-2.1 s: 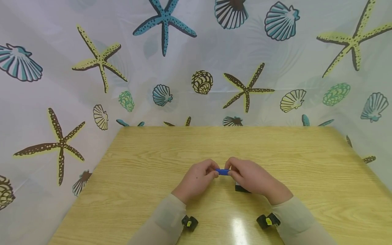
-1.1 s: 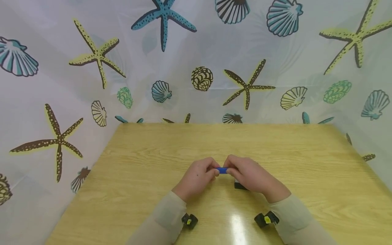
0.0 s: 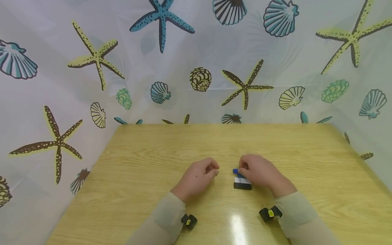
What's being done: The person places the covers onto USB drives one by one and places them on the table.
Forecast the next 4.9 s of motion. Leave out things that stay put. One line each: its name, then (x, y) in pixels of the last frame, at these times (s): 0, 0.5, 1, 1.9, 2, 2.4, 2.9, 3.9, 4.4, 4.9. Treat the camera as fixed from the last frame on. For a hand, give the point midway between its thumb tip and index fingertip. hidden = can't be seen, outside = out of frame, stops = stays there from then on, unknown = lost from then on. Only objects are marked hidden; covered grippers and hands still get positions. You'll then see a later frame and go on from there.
red USB drive: hidden hidden (250, 166) (250, 166) (250, 166) (250, 166) (249, 166) (252, 166) (252, 167) (242, 161)
red USB cap: hidden hidden hidden (198, 166) (196, 167) (196, 167) (202, 164) (207, 166) stops
left hand: (218, 167) (217, 166) (209, 161) (200, 164) (198, 166) (198, 165) (203, 161) (208, 165) stops
right hand: (239, 168) (243, 163) (250, 158) (249, 160) (249, 160) (249, 161) (249, 164) (252, 166) (253, 168) (243, 162)

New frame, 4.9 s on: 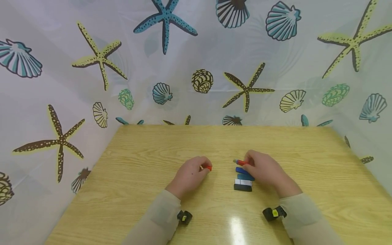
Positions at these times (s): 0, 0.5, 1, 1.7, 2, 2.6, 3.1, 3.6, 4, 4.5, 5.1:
red USB drive: (242, 163) (230, 167) (226, 171) (224, 173) (224, 173) (225, 173) (232, 170) (233, 175) (230, 177) stops
red USB cap: (209, 168) (212, 168) (213, 170) (217, 172) (217, 172) (218, 172) (227, 170) (226, 178) stops
left hand: (211, 167) (213, 167) (215, 169) (218, 171) (219, 170) (219, 170) (216, 168) (209, 164) (205, 168) (204, 174) (206, 171)
right hand: (243, 164) (233, 166) (228, 169) (226, 171) (226, 171) (226, 171) (236, 167) (238, 167) (241, 164) (241, 163) (243, 161)

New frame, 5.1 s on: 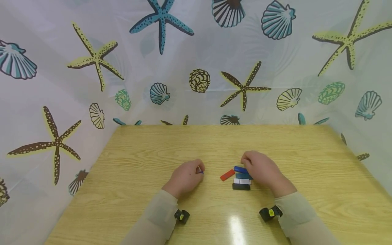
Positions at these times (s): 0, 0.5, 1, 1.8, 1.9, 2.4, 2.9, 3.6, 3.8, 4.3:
blue USB cap: (201, 172) (204, 171) (206, 170) (207, 169) (208, 168) (210, 167) (213, 168) (215, 171) (216, 171) (227, 166)
dark blue USB drive: hidden (249, 161) (250, 162) (247, 159) (244, 159) (228, 165) (224, 169) (222, 172) (222, 174) (232, 167)
left hand: (205, 171) (206, 168) (206, 168) (209, 167) (209, 167) (211, 165) (213, 166) (216, 169) (217, 169) (215, 165)
right hand: (241, 160) (245, 159) (247, 160) (247, 161) (244, 160) (230, 164) (226, 167) (224, 169) (223, 172) (234, 166)

